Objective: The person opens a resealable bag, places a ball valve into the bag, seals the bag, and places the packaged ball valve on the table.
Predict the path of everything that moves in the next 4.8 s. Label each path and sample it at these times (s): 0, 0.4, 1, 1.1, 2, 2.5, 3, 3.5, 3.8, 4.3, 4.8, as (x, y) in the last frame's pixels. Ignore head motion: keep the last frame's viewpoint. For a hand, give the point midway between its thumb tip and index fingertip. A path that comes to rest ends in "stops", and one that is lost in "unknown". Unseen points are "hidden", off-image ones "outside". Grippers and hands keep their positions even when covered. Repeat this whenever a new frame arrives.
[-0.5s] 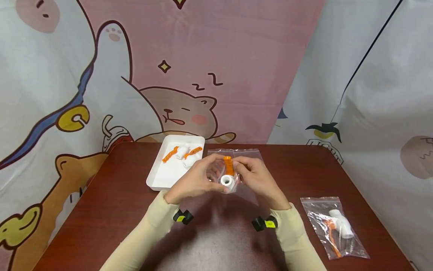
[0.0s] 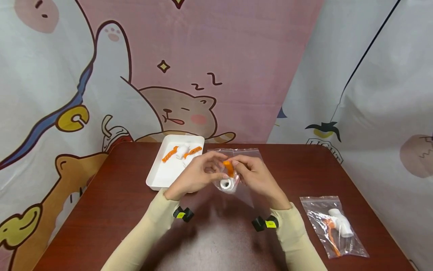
white ball valve with orange handle: (227, 182) (228, 190) (218, 189) (218, 190) (232, 187) (225, 188) (222, 188) (221, 187) (221, 183) (222, 186) (219, 186)
clear resealable bag: (233, 187) (229, 189) (222, 180) (221, 181) (229, 182) (228, 181) (226, 181) (225, 180) (224, 177) (224, 178) (221, 178)
left hand: (233, 169) (231, 167) (219, 164) (218, 164) (213, 168) (217, 173) (218, 169) (217, 162) (215, 163) (215, 166) (220, 164)
right hand: (233, 164) (232, 166) (238, 171) (238, 173) (241, 172) (247, 168) (248, 165) (248, 165) (248, 166) (246, 167) (245, 163)

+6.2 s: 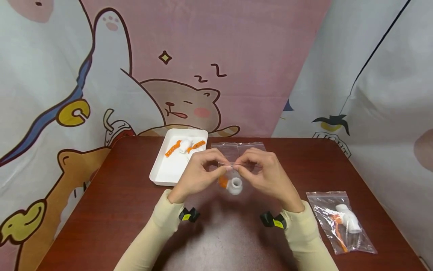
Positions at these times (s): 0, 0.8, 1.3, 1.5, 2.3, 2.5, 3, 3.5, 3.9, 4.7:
white ball valve with orange handle: (233, 185) (227, 186) (225, 184) (224, 184) (217, 181) (216, 178) (214, 181) (225, 190) (225, 189) (215, 181)
clear resealable bag: (231, 181) (229, 180) (228, 178) (228, 177) (225, 172) (224, 169) (223, 172) (228, 183) (227, 183) (223, 172)
left hand: (236, 168) (232, 164) (229, 162) (227, 160) (217, 154) (215, 152) (220, 156) (235, 167) (235, 166) (217, 153)
right hand: (239, 169) (241, 167) (243, 166) (243, 166) (251, 164) (253, 164) (248, 168) (237, 170) (236, 170) (247, 167)

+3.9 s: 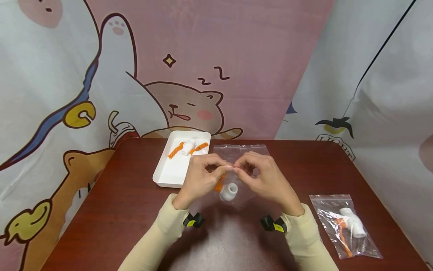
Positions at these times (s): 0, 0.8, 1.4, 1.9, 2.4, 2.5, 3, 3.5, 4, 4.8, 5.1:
white ball valve with orange handle: (227, 191) (217, 183) (219, 183) (220, 183) (231, 188) (235, 188) (259, 192) (281, 205) (299, 224) (303, 232) (302, 232)
clear resealable bag: (230, 184) (225, 174) (227, 174) (225, 171) (231, 177) (236, 178) (260, 181) (281, 193) (298, 212) (301, 223) (300, 223)
left hand: (238, 168) (220, 155) (220, 154) (220, 151) (217, 154) (216, 157) (208, 177) (205, 186) stops
right hand: (239, 172) (250, 169) (256, 165) (239, 164) (242, 160) (245, 159) (267, 162) (288, 175) (302, 193) (306, 201) (307, 196)

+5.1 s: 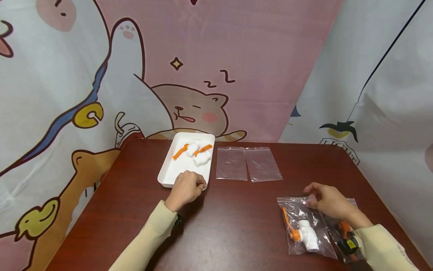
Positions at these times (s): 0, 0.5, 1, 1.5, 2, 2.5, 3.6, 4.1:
clear resealable bag: (262, 164) (262, 164) (262, 164) (260, 166) (260, 167) (263, 174) stops
right hand: (311, 200) (302, 189) (278, 172) (261, 168) (259, 171) (263, 178) (274, 158) (274, 160)

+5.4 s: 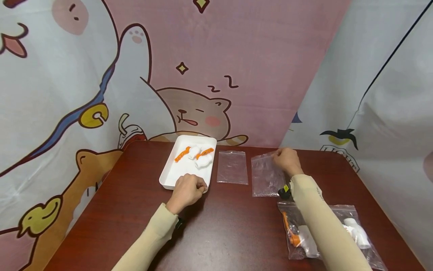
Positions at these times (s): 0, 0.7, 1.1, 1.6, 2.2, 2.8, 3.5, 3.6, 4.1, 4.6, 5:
clear resealable bag: (269, 174) (270, 164) (263, 167) (249, 176) (236, 190) (235, 191) (226, 184) (226, 181) (222, 179) (226, 180) (230, 180)
left hand: (210, 190) (211, 190) (213, 186) (219, 171) (234, 172) (233, 182) (233, 177) (234, 178) (236, 181) (236, 179) (234, 177)
right hand: (281, 159) (283, 145) (279, 149) (263, 159) (244, 170) (238, 174) (237, 172) (234, 175) (233, 177) (236, 178) (237, 177)

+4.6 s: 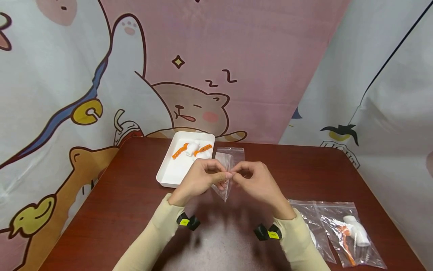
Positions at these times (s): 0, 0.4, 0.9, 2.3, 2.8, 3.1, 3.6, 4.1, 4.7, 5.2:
clear resealable bag: (224, 178) (228, 179) (228, 179) (226, 180) (226, 182) (221, 182) (229, 179) (232, 174) (232, 183) (233, 175)
left hand: (235, 177) (232, 175) (231, 177) (210, 179) (224, 174) stops
right hand: (234, 176) (235, 175) (237, 178) (251, 179) (242, 174) (235, 176) (247, 172) (254, 172) (252, 173) (247, 167)

